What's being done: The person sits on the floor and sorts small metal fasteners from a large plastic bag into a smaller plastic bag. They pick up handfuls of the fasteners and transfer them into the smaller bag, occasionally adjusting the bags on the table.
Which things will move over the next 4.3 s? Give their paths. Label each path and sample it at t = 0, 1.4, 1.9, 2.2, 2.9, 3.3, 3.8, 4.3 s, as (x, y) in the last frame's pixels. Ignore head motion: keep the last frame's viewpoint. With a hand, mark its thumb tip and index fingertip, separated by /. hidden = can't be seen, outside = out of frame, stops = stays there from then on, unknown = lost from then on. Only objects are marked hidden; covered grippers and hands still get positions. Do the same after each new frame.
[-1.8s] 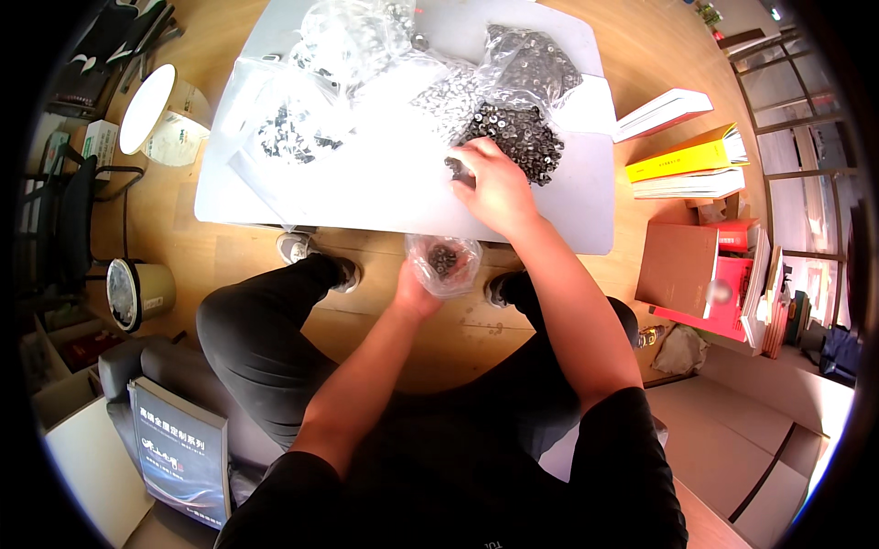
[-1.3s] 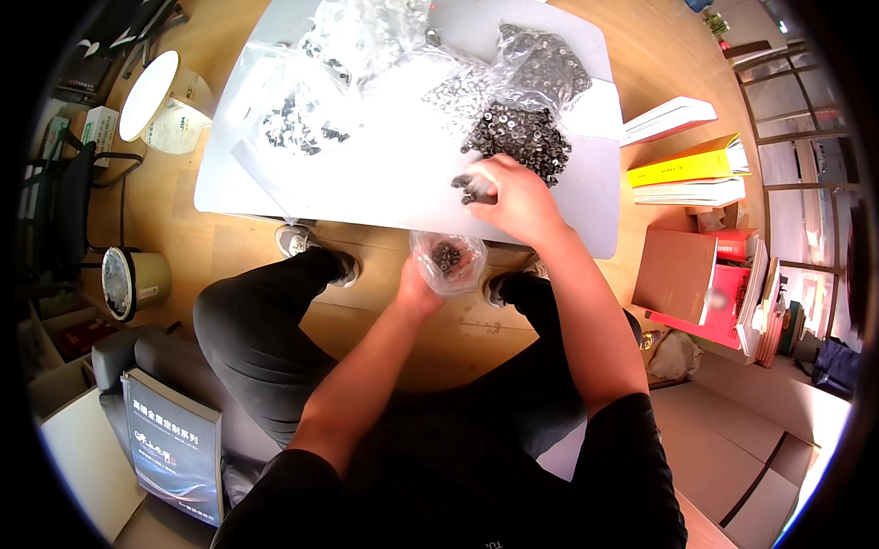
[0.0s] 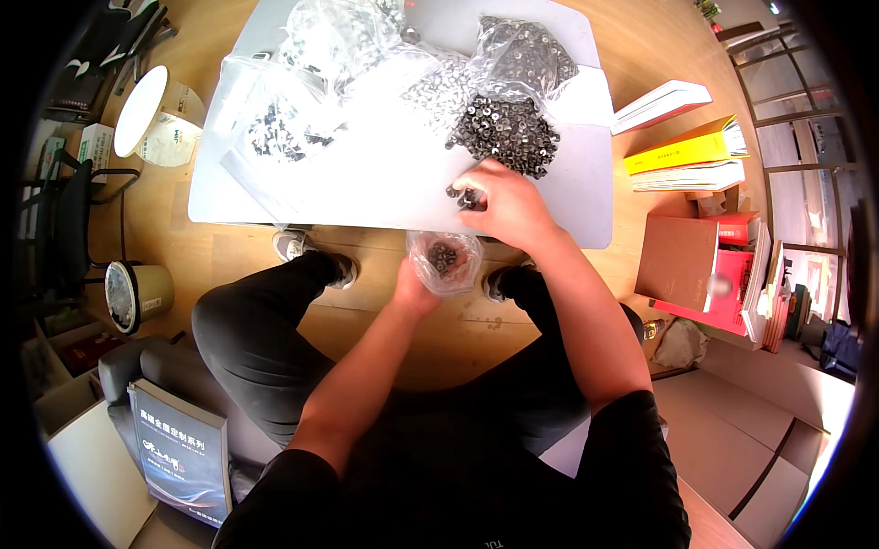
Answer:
handful of dark metal nuts: hidden hidden hidden hidden hidden (514, 178) (500, 180) (458, 190)
right hand: (464, 216)/(462, 187) (490, 175)/(482, 158) (478, 193)/(471, 180) (464, 204)/(468, 190) (501, 183)/(498, 160) (509, 187)/(507, 167) (492, 195)/(494, 166) (448, 195)/(454, 181)

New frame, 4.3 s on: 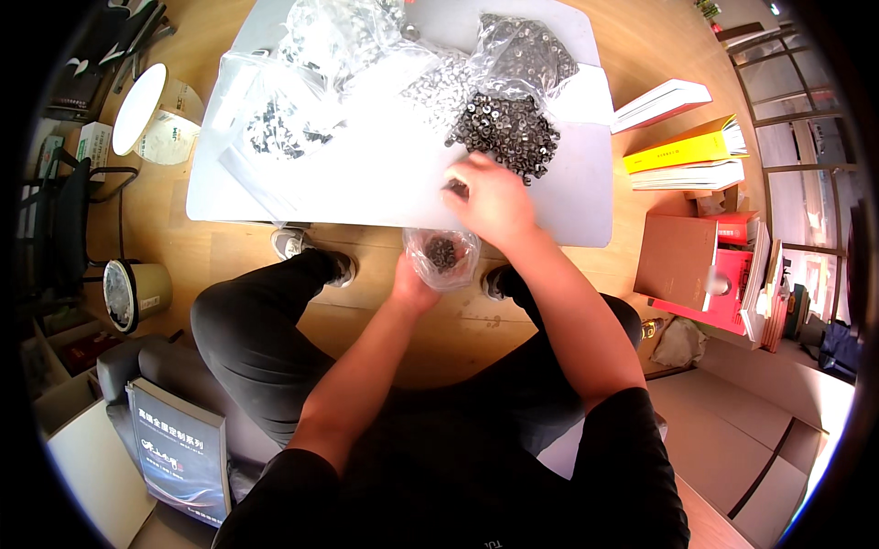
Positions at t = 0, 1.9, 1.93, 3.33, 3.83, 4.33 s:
small clear plastic bag of nuts: (442, 257) (456, 263) (457, 263) (458, 263) (459, 264) (450, 263)
handful of dark metal nuts: hidden hidden hidden (512, 179) (501, 203) (468, 249)
left hand: (422, 232)/(443, 229) (440, 238)/(462, 236) (440, 238)/(463, 237) (440, 235)/(461, 233) (441, 239)/(465, 235) (437, 231)/(460, 229)
right hand: (447, 193)/(453, 179) (524, 226)/(519, 199) (523, 227)/(518, 200) (500, 187)/(506, 172) (501, 225)/(492, 195) (477, 260)/(463, 236)

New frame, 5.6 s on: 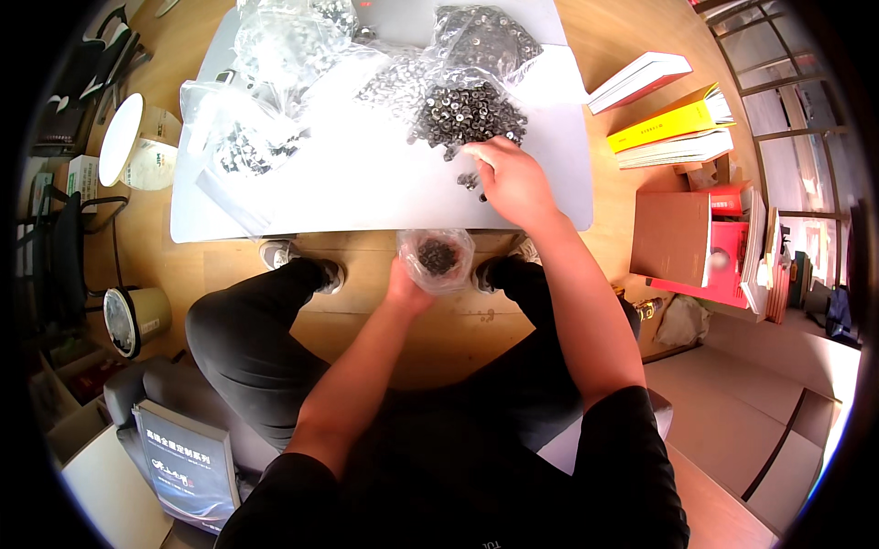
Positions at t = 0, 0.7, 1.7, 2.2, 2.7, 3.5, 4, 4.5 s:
handful of dark metal nuts: hidden hidden (488, 160) (452, 161) (431, 202) hidden hidden hidden
handful of dark metal nuts: hidden hidden hidden hidden hidden (508, 168) (511, 182) (493, 194)
right hand: (485, 162)/(470, 152) (483, 217)/(463, 179) (485, 169)/(480, 147) (445, 172)/(451, 151) (417, 207)/(422, 195) (498, 182)/(507, 154) (503, 199)/(504, 172) (489, 212)/(483, 187)

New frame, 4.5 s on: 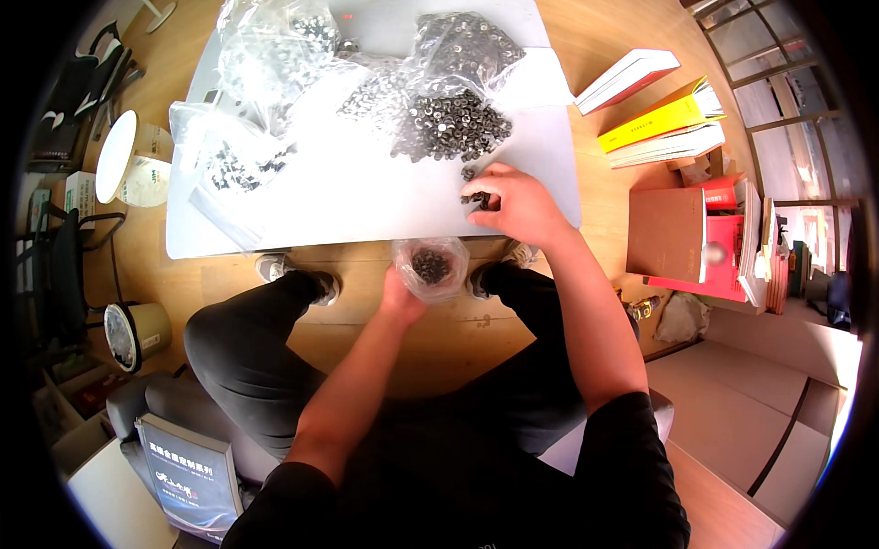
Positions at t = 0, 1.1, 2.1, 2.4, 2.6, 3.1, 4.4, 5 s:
handful of dark metal nuts: hidden hidden (484, 150) (487, 155) (483, 165) (491, 168) hidden hidden
right hand: (475, 219)/(468, 194) (471, 189)/(468, 158) (472, 172)/(473, 149) (477, 162)/(482, 141) (476, 174)/(483, 157) (490, 191)/(490, 158) (475, 176)/(474, 150) (457, 174)/(463, 162)

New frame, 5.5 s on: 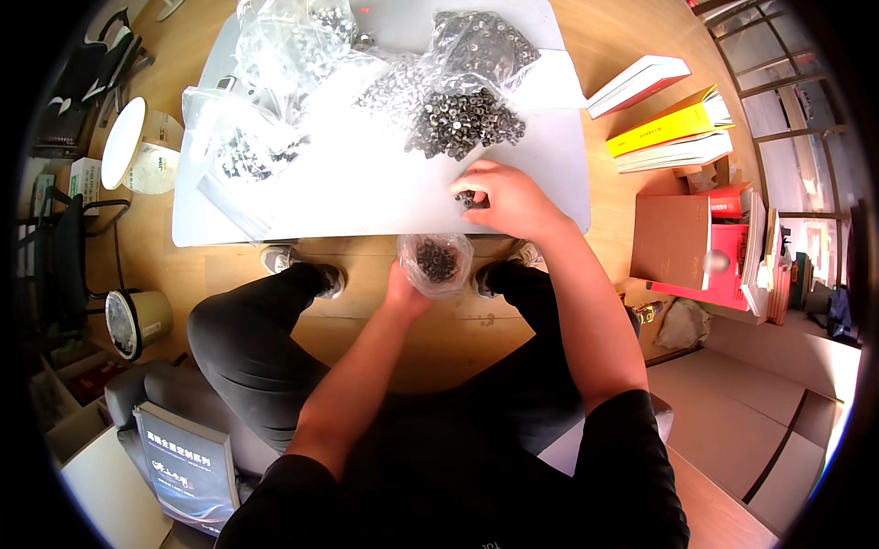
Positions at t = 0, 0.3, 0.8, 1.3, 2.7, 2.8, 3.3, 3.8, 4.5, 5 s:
handful of dark metal nuts: hidden hidden (460, 160) (471, 176) hidden hidden hidden hidden hidden hidden
handful of dark metal nuts: hidden hidden hidden hidden (446, 164) (449, 166) (457, 186) (427, 233) hidden hidden
handful of dark metal nuts: hidden hidden hidden hidden hidden hidden hidden (422, 160) (421, 171) (422, 184)
left hand: (415, 239)/(438, 233) (412, 239)/(435, 233) (411, 240)/(434, 235) (414, 239)/(436, 234) (410, 238)/(433, 232) (409, 238)/(431, 232) (411, 238)/(433, 231) (407, 237)/(430, 229) (402, 239)/(424, 230) (399, 237)/(421, 228)
right hand: (469, 218)/(456, 193) (453, 242)/(440, 224) (454, 173)/(456, 148) (472, 196)/(471, 166) (444, 176)/(442, 153) (443, 176)/(442, 157) (451, 205)/(444, 172) (440, 245)/(416, 227) (424, 183)/(413, 159) (426, 197)/(413, 178)

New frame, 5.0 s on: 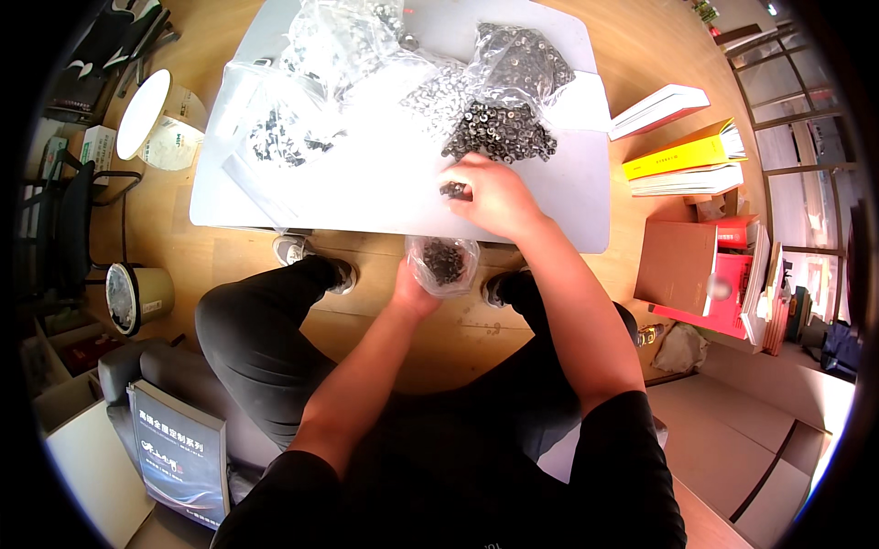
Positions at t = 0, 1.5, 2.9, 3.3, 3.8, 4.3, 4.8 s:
handful of dark metal nuts: hidden hidden hidden (467, 155) (464, 164) (459, 186) (439, 246)
right hand: (456, 202)/(445, 182) (491, 183)/(483, 166) (455, 245)/(440, 233) (463, 173)/(466, 148) (455, 167)/(460, 156) (458, 205)/(451, 178) (438, 252)/(429, 237)

